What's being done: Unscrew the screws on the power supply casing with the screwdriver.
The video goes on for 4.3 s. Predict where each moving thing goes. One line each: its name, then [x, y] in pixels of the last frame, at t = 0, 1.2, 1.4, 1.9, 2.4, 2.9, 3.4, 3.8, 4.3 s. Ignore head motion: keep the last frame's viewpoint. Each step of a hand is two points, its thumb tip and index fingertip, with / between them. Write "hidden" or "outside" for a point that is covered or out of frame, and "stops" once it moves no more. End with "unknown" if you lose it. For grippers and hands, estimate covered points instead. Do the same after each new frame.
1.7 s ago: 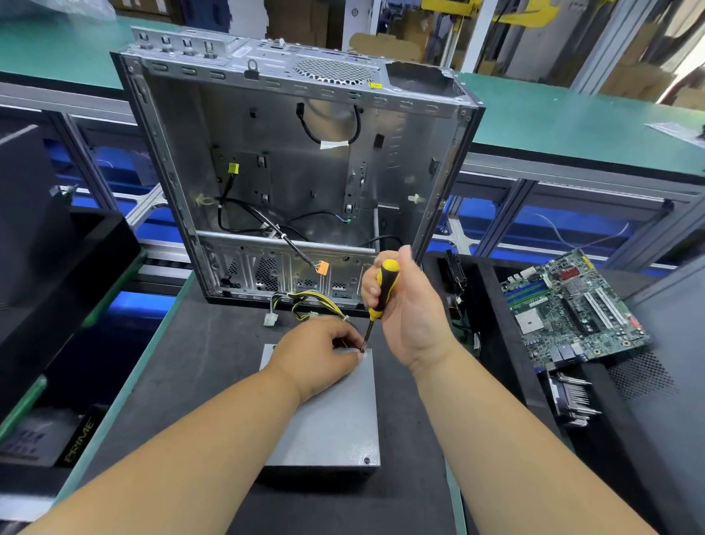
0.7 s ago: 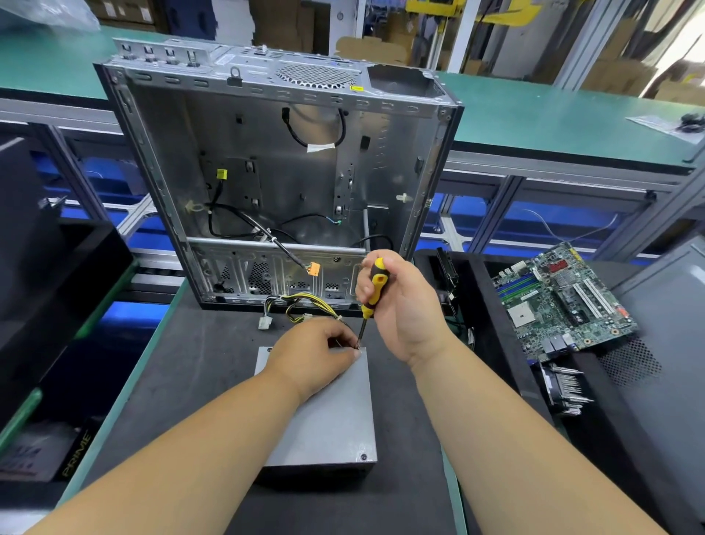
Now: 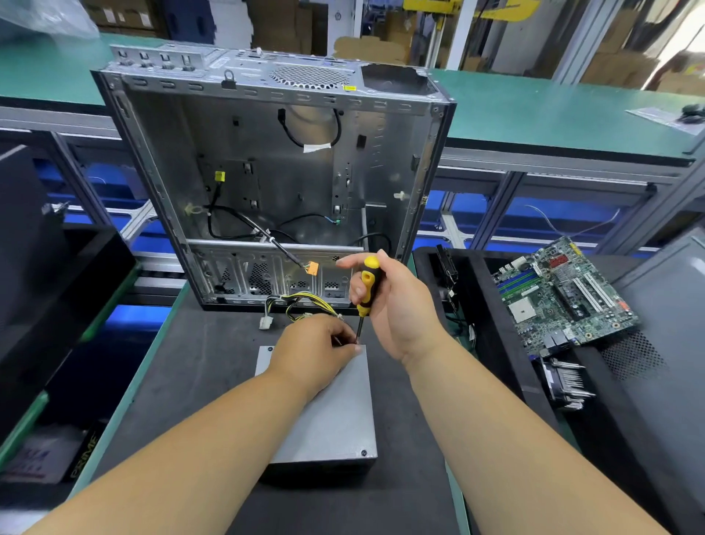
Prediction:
yellow and black screwdriver: [366, 300] [556, 345] [557, 345] [471, 316] [311, 311] [270, 307] [262, 306] stops
left hand: [363, 345]/[355, 346] [513, 417]/[509, 422] [522, 422]/[535, 411] [420, 378]/[433, 376] [266, 358]/[249, 341] [273, 359]/[269, 344] stops
right hand: [375, 253]/[337, 266] [568, 311]/[556, 317] [571, 311]/[558, 317] [479, 279]/[474, 288] [313, 272]/[308, 285] [274, 276]/[267, 285] [256, 283]/[261, 260] [261, 261]/[252, 277] [257, 262]/[249, 283]

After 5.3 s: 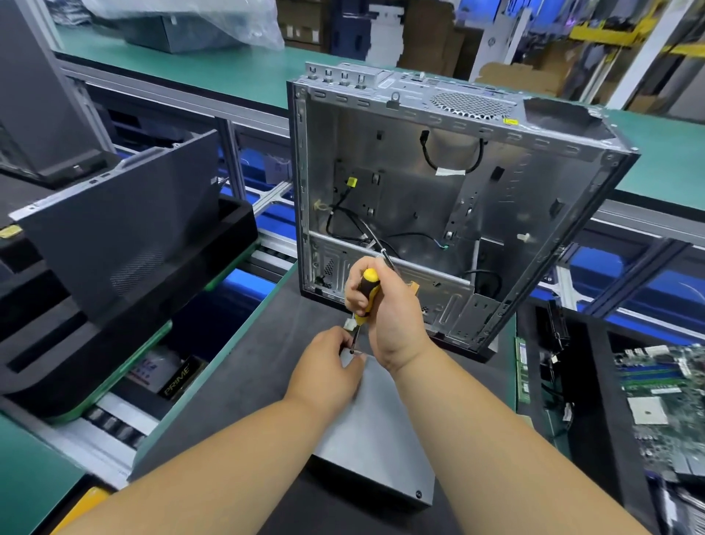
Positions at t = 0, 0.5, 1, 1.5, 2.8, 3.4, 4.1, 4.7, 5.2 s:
right hand: [367, 260]/[355, 287] [384, 248]/[357, 282] [378, 257]/[360, 276] [357, 256]/[354, 274] [358, 256]/[355, 273] [371, 253]/[350, 270] [372, 253]/[353, 274] [355, 257]/[350, 273] [367, 252]/[353, 274]

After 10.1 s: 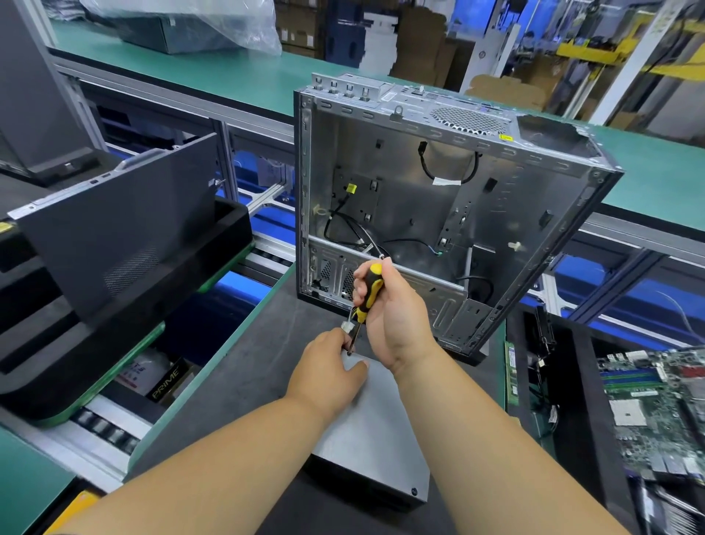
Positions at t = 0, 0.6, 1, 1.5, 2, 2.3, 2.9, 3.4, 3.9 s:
right hand: [378, 260]/[356, 277] [371, 259]/[349, 278] [360, 258]/[359, 274] [372, 255]/[355, 274] [370, 269]/[356, 280] [362, 267]/[358, 277] [357, 267]/[343, 282] [371, 260]/[366, 279] [381, 258]/[350, 276]

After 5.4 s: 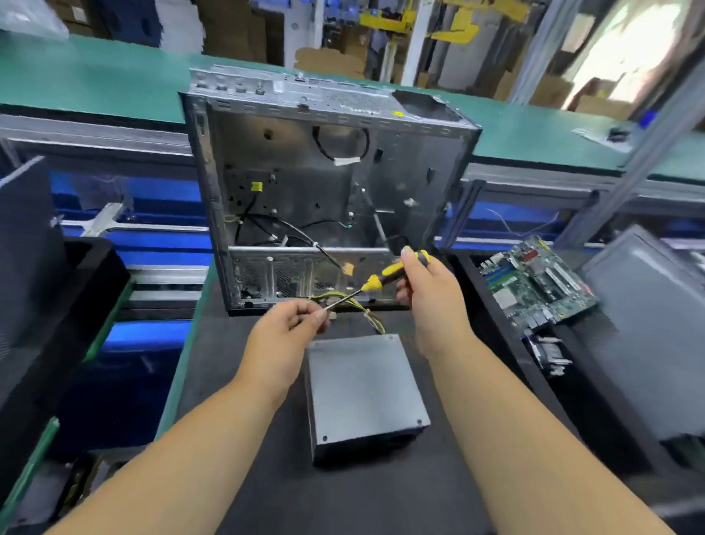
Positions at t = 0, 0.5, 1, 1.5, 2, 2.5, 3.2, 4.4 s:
yellow and black screwdriver: [374, 283] [521, 324] [597, 353] [577, 344] [496, 348] [469, 381] [462, 386] [450, 390]
left hand: [320, 312]/[326, 318] [444, 355]/[459, 360] [542, 409]/[555, 413] [531, 397]/[548, 394] [432, 385]/[448, 384] [419, 432]/[428, 415] [426, 426]/[423, 423] [422, 430]/[420, 425]
right hand: [404, 249]/[395, 267] [569, 307]/[547, 315] [641, 342]/[626, 351] [614, 326]/[605, 337] [527, 324]/[523, 340] [486, 343]/[488, 367] [460, 363]/[463, 370] [450, 334]/[452, 361]

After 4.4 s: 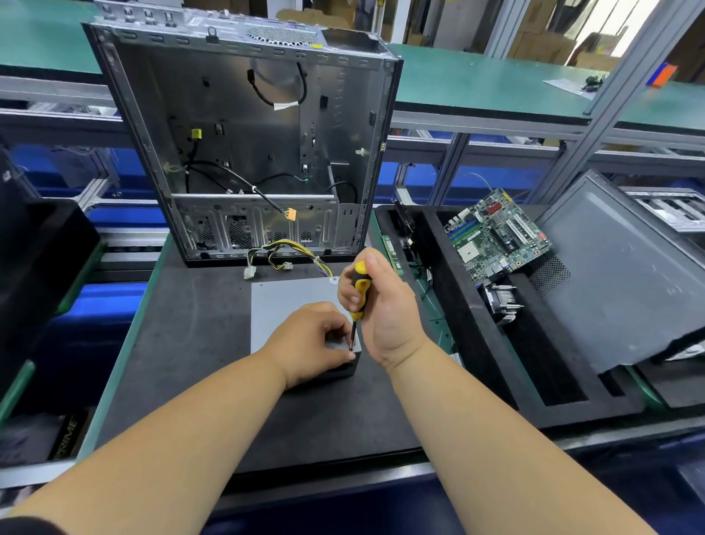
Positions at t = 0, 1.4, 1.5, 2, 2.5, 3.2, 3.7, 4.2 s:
right hand: [360, 257]/[358, 279] [384, 240]/[362, 278] [391, 237]/[362, 276] [389, 236]/[353, 269] [359, 251]/[344, 272] [355, 252]/[355, 271] [354, 252]/[347, 272] [370, 241]/[349, 274]

